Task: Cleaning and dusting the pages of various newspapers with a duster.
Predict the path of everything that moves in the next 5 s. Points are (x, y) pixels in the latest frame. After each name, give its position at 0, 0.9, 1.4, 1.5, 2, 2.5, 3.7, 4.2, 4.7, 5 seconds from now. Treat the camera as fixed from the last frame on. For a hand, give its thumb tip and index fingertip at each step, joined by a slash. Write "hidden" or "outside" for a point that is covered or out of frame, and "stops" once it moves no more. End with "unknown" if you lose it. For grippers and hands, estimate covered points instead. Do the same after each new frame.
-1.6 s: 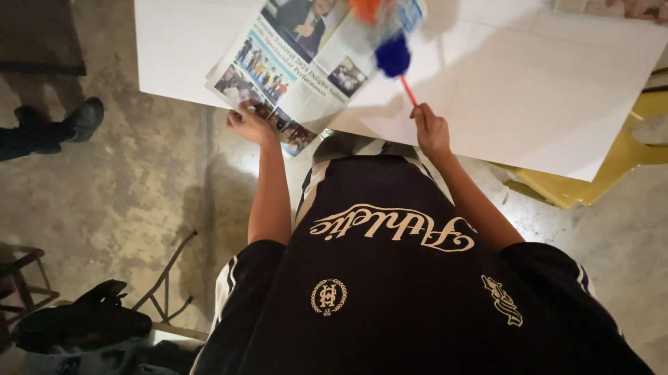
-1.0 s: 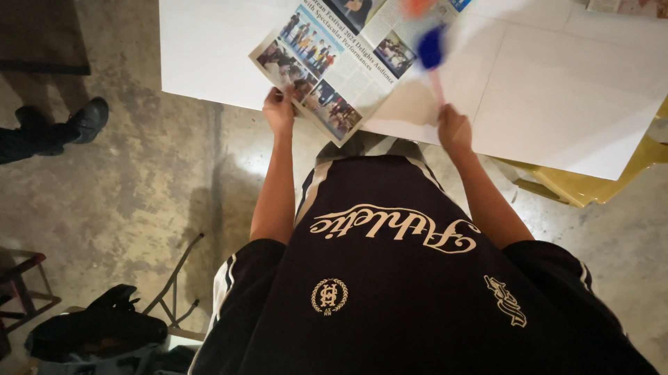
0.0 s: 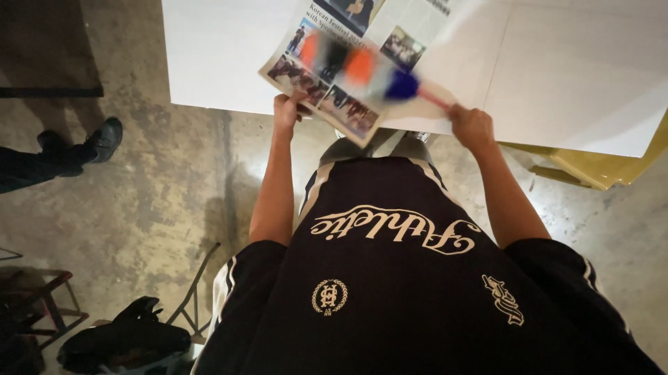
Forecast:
multicolored duster with red handle: (381, 77) outside stops
Mindanao Daily newspaper with blue masthead: (357, 44) (364, 55) (363, 45) (368, 40) (389, 23) outside outside outside outside outside
left hand: (302, 92)/(306, 97) (330, 50)/(351, 42) (375, 136)/(376, 85) (366, 126)/(374, 82) (344, 65)/(362, 44) outside outside outside outside outside
right hand: (452, 110)/(453, 113) (412, 105)/(414, 92) (395, 98)/(390, 97) (395, 93)/(389, 93) (413, 68)/(403, 71) (421, 58)/(418, 40) outside outside outside outside

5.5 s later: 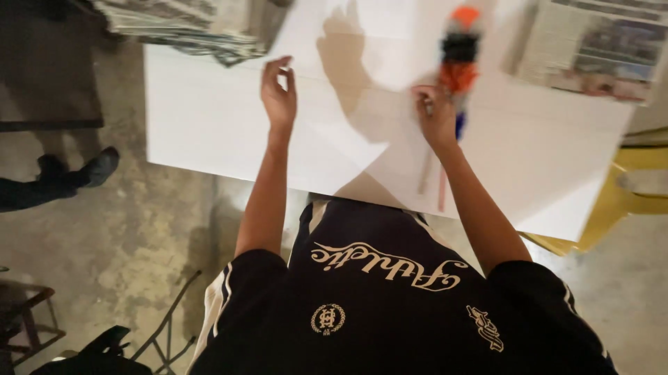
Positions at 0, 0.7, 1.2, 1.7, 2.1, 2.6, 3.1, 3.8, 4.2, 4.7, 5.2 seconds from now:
multicolored duster with red handle: (457, 99) (457, 99) (457, 99) (457, 99) (457, 99) (457, 99) (457, 99) (438, 114) (350, 114) (337, 142) (392, 145)
Chronicle newspaper with red masthead: (162, 10) (243, 27) (340, 101) (364, 132) (375, 119) (347, 92) (369, 101) (367, 90) (358, 87) (357, 95) (356, 93)
left hand: (291, 69)/(291, 56) (270, 65)/(286, 61) (332, 125)/(338, 116) (317, 106)/(313, 89) (324, 107)/(320, 106) (289, 44)/(288, 41) (315, 95)/(304, 70) (333, 146)/(337, 121) (315, 157)/(317, 139) (298, 161)/(306, 145) (309, 156)/(290, 138)
right hand: (421, 96)/(418, 88) (340, 106)/(335, 103) (385, 112)/(387, 109) (407, 132)/(409, 129) (415, 131)/(431, 115) (406, 146)/(406, 128) (410, 111)/(417, 95) (432, 170)/(433, 175) (409, 153)/(409, 152) (406, 169)/(411, 172) (412, 203)/(415, 206)

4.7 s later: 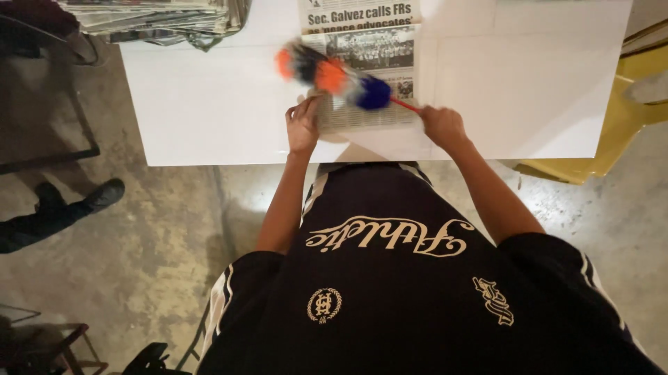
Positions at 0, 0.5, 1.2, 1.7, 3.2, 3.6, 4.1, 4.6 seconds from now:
multicolored duster with red handle: (351, 84) (404, 82) (338, 85) (434, 11) (470, 19) (464, 6) (451, 7) (453, 9)
Chronicle newspaper with red masthead: (362, 36) (361, 34) (367, 36) (370, 31) (356, 21) (360, 21) (359, 25) (364, 36)
left hand: (311, 117)/(317, 98) (321, 110)/(299, 92) (320, 113)/(315, 89) (320, 117)/(321, 91) (387, 115)/(390, 111) (389, 109)/(390, 107) (398, 111)/(395, 103) (324, 73)/(328, 72)
right hand: (424, 109)/(429, 112) (433, 145)/(437, 149) (418, 123)/(421, 125) (443, 90)/(442, 96) (462, 107)/(458, 117) (429, 101)/(425, 108) (405, 97)/(408, 104) (418, 98)/(419, 103)

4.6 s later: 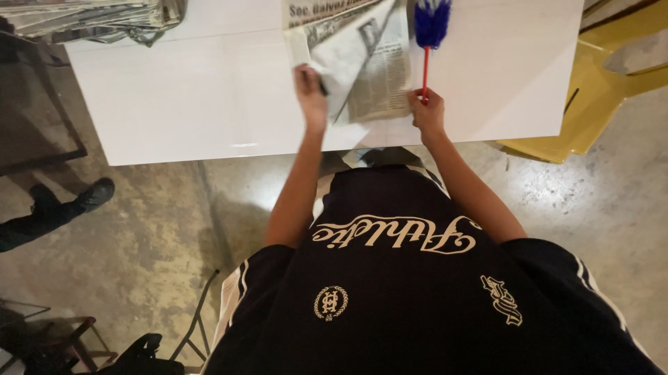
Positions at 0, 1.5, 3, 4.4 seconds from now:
multicolored duster with red handle: (432, 10) (399, 53) (382, 14) (495, 49)
Chronicle newspaper with red masthead: (350, 31) (372, 28) (370, 37) (350, 31)
left hand: (311, 71)/(314, 70) (277, 113)/(285, 119) (300, 110)/(310, 123) (322, 108)/(319, 80)
right hand: (408, 93)/(410, 99) (445, 115)/(446, 114) (395, 73)/(397, 77) (499, 130)/(498, 142)

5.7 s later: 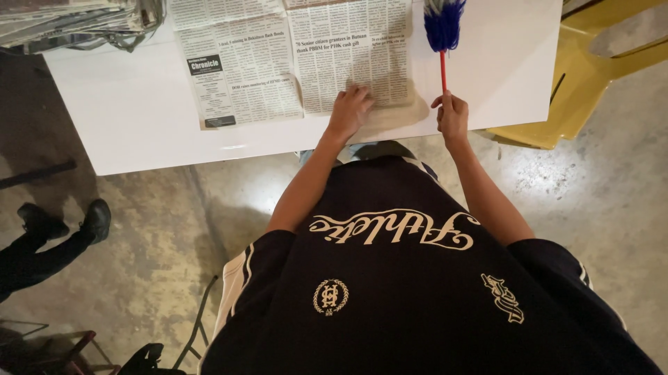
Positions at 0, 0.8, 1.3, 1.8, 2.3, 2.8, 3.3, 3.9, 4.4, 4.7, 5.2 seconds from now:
multicolored duster with red handle: (444, 10) (441, 5) (369, 63) (350, 51) (359, 40) (345, 12) (363, 38) (463, 27) (408, 21) (403, 13) (396, 15)
Chronicle newspaper with red masthead: (290, 26) (301, 32) (311, 46) (331, 39) (339, 39) (343, 37) (338, 33) (310, 33) (288, 35) (277, 33) (284, 41)
left hand: (373, 109)/(371, 101) (285, 80)/(282, 71) (236, 122)/(236, 115) (253, 105)/(258, 110) (249, 108)/(261, 111) (253, 107)/(266, 112) (246, 108)/(257, 113) (228, 117)/(228, 116) (339, 127)/(337, 109) (356, 114)/(355, 106) (270, 78)/(269, 87)
right hand: (448, 89)/(435, 108) (442, 90)/(432, 108) (429, 113)/(433, 116) (414, 104)/(417, 108) (413, 97)/(417, 101) (367, 72)/(372, 76) (422, 97)/(424, 101) (460, 111)/(460, 123) (392, 118)/(397, 121) (385, 104)/(389, 110) (410, 96)/(404, 116)

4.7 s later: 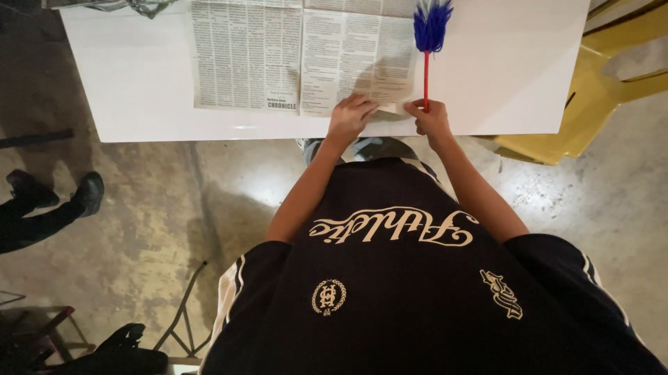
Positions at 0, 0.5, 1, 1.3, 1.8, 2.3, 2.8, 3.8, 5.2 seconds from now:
multicolored duster with red handle: (431, 12) (424, 14) (377, 67) (431, 27) (351, 58) (400, 2) (369, 70) (443, 20) (364, 47)
Chronicle newspaper with red masthead: (303, 26) (308, 34) (332, 52) (341, 48) (353, 35) (360, 34) (349, 27) (317, 20) (292, 39)
left hand: (376, 112)/(375, 103) (291, 71)/(290, 80) (231, 107)/(225, 109) (243, 108)/(234, 111) (253, 113)/(253, 110) (255, 109)/(263, 112) (244, 101)/(251, 104) (363, 117)/(361, 95) (242, 102)/(247, 103)
right hand: (406, 103)/(409, 110) (431, 96)/(423, 117) (432, 119)/(438, 122) (460, 102)/(462, 113) (412, 107)/(417, 109) (404, 82)/(409, 88) (438, 121)/(442, 120) (432, 107)/(432, 117) (410, 117)/(408, 121)

